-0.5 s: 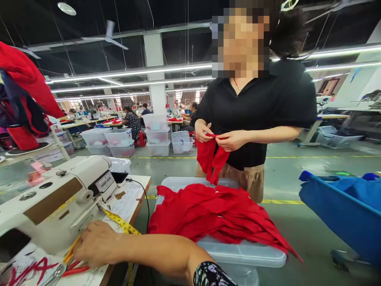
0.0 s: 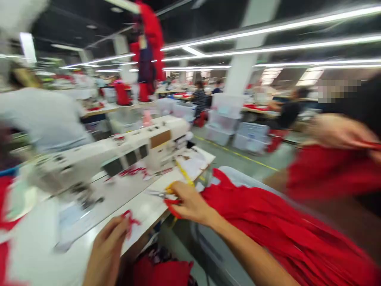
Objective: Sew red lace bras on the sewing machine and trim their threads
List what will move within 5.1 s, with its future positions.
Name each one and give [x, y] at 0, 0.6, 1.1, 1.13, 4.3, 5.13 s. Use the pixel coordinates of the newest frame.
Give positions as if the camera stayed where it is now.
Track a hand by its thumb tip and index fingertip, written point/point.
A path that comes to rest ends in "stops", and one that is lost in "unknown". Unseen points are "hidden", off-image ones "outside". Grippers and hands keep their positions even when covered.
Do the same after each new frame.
scissors with red and orange handles: [167, 197] [157, 221] [159, 219] [160, 220] [138, 187] [138, 187]
small white lace piece with red crossed straps: [130, 222] [131, 234] [132, 237] [132, 237] [125, 194] [125, 194]
long red fabric band with narrow middle: hidden outside outside outside outside [74, 214]
left hand: [129, 220]/[126, 229] [120, 225]/[117, 239] [122, 227]/[117, 244] [121, 227]/[117, 244] outside outside
right hand: [168, 203]/[170, 199] [159, 223]/[164, 221] [158, 225]/[167, 225] [157, 226]/[168, 226] outside [149, 200]/[143, 207]

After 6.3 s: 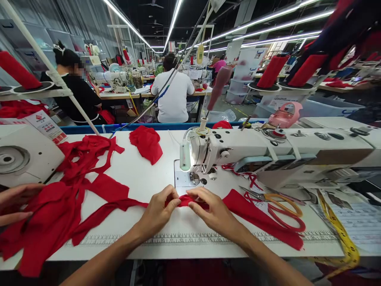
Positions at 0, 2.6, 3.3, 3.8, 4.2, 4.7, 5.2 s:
red bra with white lace insert: [199, 274] [199, 274] [199, 274] outside outside outside outside

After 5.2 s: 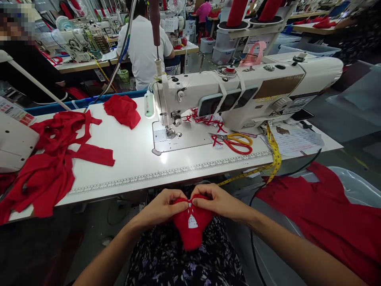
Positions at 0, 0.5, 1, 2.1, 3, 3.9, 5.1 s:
red bra with white lace insert: [192, 218] [193, 218] [192, 215] [341, 215] [354, 242] outside [378, 236]
left hand: [191, 203]/[188, 209] [188, 203]/[189, 205] [189, 199]/[187, 204] [364, 186]/[318, 183] outside/[331, 205] outside outside
right hand: [192, 201]/[194, 205] [192, 202]/[196, 205] [191, 199]/[196, 203] outside/[342, 191] outside/[361, 218] outside outside

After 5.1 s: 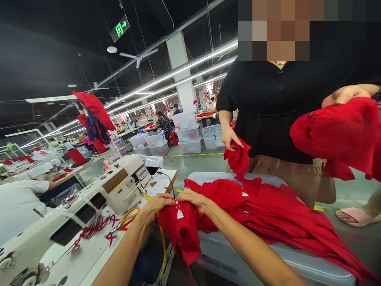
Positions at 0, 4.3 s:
red bra with white lace insert: [180, 215] [252, 218]
left hand: [177, 203]/[173, 204] [198, 194]/[198, 198]
right hand: [174, 197]/[178, 203] [330, 214]/[327, 218]

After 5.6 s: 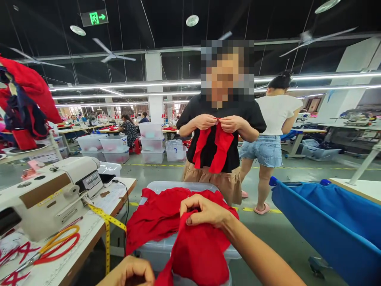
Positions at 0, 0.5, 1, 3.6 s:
red bra with white lace insert: [190, 246] [185, 240] [164, 238] [197, 209]
right hand: [187, 225]/[186, 223] [184, 219]/[180, 214] [182, 213]/[180, 217] [232, 193]/[224, 190]

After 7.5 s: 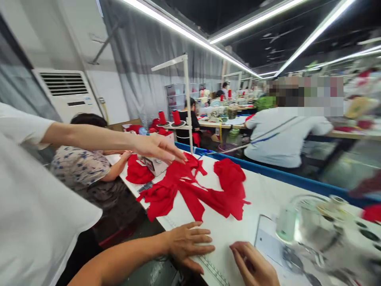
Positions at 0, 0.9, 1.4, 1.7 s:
long red fabric band with narrow middle: [205, 197] [221, 223] [281, 274] [275, 265]
left hand: [201, 274]/[212, 250] [223, 241]/[225, 242] outside/[261, 284] [262, 271]/[255, 276]

